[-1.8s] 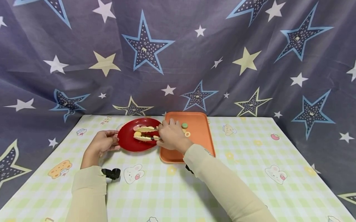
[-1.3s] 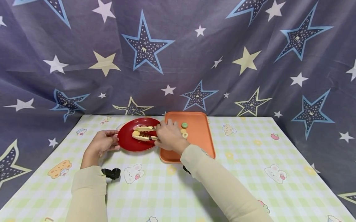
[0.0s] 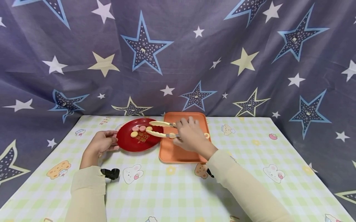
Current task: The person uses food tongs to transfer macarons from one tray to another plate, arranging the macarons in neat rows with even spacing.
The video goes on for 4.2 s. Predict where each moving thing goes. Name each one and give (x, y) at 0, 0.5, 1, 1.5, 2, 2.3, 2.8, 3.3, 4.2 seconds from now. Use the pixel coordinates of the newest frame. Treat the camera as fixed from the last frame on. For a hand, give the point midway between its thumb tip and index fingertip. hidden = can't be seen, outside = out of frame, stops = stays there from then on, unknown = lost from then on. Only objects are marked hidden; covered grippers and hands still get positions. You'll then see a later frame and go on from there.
yellow food tongs: (172, 131) (189, 134) (199, 143) (200, 147) (200, 147) (200, 146) (194, 140) (183, 138) (163, 135)
yellow macaron: hidden (178, 143) (178, 143) (178, 143) (177, 144) (177, 143) (170, 136) (159, 134) (141, 134)
right hand: (173, 133) (188, 135) (198, 143) (199, 147) (200, 148) (200, 146) (194, 140) (185, 139) (165, 137)

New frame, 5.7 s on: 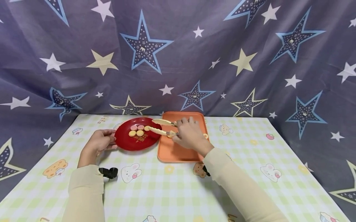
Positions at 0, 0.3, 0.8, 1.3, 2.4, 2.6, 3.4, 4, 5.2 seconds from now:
yellow food tongs: (173, 129) (184, 127) (197, 126) (204, 129) (203, 128) (203, 128) (189, 126) (175, 130) (164, 132)
green macaron: (182, 125) (182, 125) (182, 125) (182, 125) (183, 124) (183, 122) (167, 123) (154, 129) (147, 132)
right hand: (172, 131) (182, 128) (196, 127) (203, 130) (201, 131) (201, 130) (186, 128) (175, 133) (163, 137)

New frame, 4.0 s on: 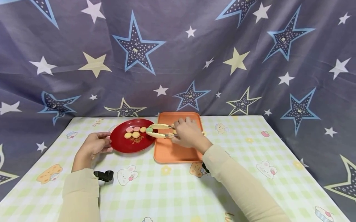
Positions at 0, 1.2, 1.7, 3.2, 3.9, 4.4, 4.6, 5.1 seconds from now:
yellow food tongs: (171, 131) (159, 133) (164, 132) (199, 140) (199, 141) (195, 136) (190, 135) (174, 136)
green macaron: (150, 130) (143, 134) stops
green macaron: (177, 138) (177, 138) (177, 138) (177, 138) (177, 137) (173, 133) (168, 131) (151, 133)
right hand: (171, 134) (159, 138) (164, 136) (199, 141) (199, 143) (195, 138) (191, 136) (175, 137)

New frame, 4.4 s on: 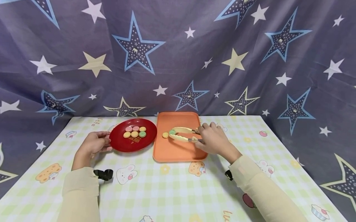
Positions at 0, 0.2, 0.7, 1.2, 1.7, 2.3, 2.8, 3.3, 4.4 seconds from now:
yellow food tongs: (194, 136) (189, 134) (173, 135) (161, 137) (153, 137) (148, 139) (147, 139) (148, 138) (172, 132)
green macaron: (172, 132) (167, 131) (151, 133) (138, 136) (130, 139) (126, 141) stops
right hand: (194, 137) (190, 135) (175, 136) (163, 140) (154, 142) (148, 144) (147, 144) (147, 143) (173, 135)

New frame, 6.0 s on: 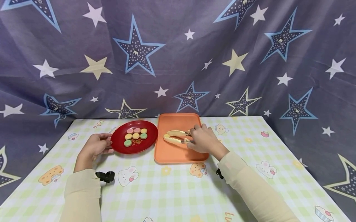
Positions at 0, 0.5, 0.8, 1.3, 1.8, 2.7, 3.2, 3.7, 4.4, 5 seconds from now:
yellow food tongs: (187, 138) (185, 135) (180, 135) (171, 137) (160, 139) (154, 138) (157, 137) (166, 137) (185, 136) (195, 135)
yellow macaron: (167, 136) (164, 133) (158, 134) (149, 136) (138, 140) (136, 142) stops
right hand: (187, 140) (185, 138) (180, 138) (171, 140) (162, 142) (155, 143) (159, 141) (167, 139) (185, 137) (194, 136)

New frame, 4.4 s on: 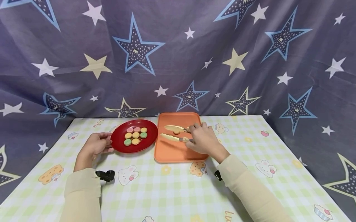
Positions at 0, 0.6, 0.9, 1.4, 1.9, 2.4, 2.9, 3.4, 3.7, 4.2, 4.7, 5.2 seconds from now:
yellow food tongs: (185, 135) (195, 134) (197, 134) (196, 133) (195, 132) (189, 129) (179, 132) (169, 134) (166, 133) (160, 134) (160, 134) (163, 132)
yellow macaron: (176, 132) (176, 132) (177, 131) (176, 132) (173, 128) (167, 127) (156, 131) (147, 135) (144, 136) (141, 138) (142, 139) (143, 141)
right hand: (185, 136) (194, 136) (196, 136) (195, 138) (193, 134) (189, 131) (178, 133) (168, 136) (165, 135) (159, 137) stops

